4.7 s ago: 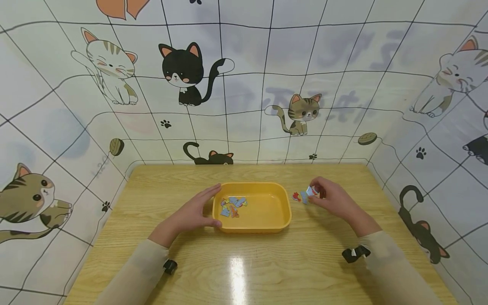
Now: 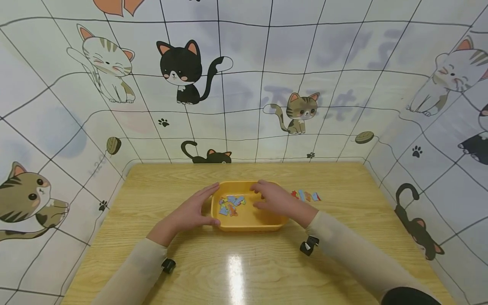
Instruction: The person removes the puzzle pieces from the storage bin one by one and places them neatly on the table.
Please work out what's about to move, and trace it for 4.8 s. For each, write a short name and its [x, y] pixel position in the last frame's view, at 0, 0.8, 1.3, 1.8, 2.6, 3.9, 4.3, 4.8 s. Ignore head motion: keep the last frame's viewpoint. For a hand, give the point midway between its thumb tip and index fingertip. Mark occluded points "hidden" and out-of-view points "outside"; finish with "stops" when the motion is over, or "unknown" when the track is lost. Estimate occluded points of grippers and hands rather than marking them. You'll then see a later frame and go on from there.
light blue puzzle piece: [239, 200] [239, 201] [238, 201] [239, 202] [251, 201] [291, 190] [303, 190] [313, 192]
right hand: [255, 198] [246, 201] [245, 203] [245, 203] [257, 200] [295, 190] [307, 190] [318, 191]

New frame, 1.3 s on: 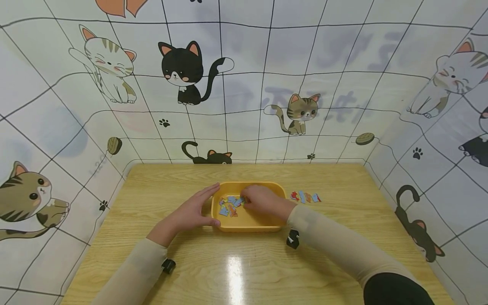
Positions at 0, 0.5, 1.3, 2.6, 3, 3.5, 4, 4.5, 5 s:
light blue puzzle piece: [239, 202] [239, 203] [251, 202] [291, 191] [303, 191] [314, 193] [323, 195] [326, 198] [327, 197]
right hand: [246, 203] [246, 204] [257, 200] [295, 191] [308, 191] [318, 192] [328, 194] [331, 196] [331, 197]

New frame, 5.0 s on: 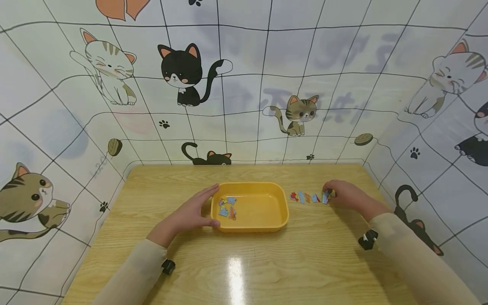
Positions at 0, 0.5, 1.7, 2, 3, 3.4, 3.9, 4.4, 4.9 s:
right hand: [330, 197] [328, 198] [328, 194] [322, 189] [264, 197] [247, 205] [237, 212] stops

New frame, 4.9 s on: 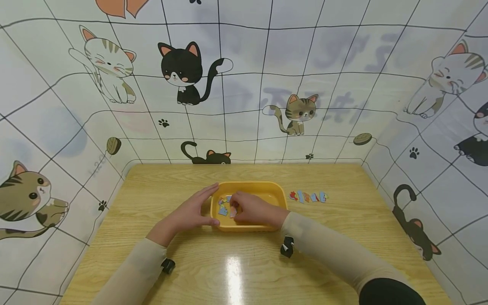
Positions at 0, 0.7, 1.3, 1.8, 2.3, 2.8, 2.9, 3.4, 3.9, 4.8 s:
orange puzzle piece: [233, 211] [244, 204] [257, 199] [268, 196] [282, 192] [297, 191] [302, 191] [319, 192] [332, 193] [336, 197]
right hand: [236, 213] [246, 206] [260, 199] [270, 196] [284, 192] [300, 191] [304, 191] [321, 191] [332, 192] [337, 198]

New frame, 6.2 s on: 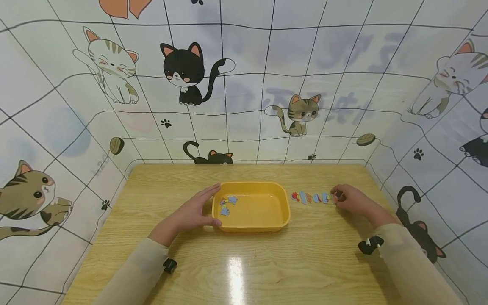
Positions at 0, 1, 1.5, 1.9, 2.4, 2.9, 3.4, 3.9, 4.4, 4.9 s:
right hand: [337, 199] [338, 200] [337, 199] [331, 191] [304, 183] [271, 189] [255, 195] [242, 201] [237, 201] [235, 202]

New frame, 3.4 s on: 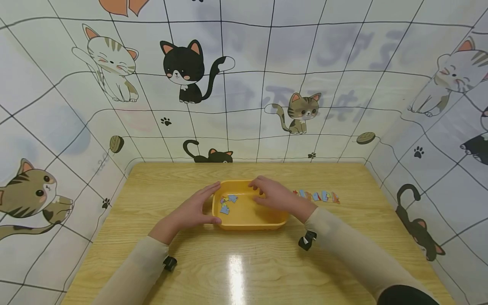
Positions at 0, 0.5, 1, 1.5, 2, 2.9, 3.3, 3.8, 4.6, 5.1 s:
light blue puzzle piece: [233, 198] [233, 198] [233, 198] [232, 199] [233, 200] [239, 203] [241, 206] [244, 208] [243, 210] [248, 207]
right hand: [255, 193] [242, 199] [237, 200] [236, 201] [234, 201] [241, 205] [244, 207] [246, 210] [246, 212] [250, 210]

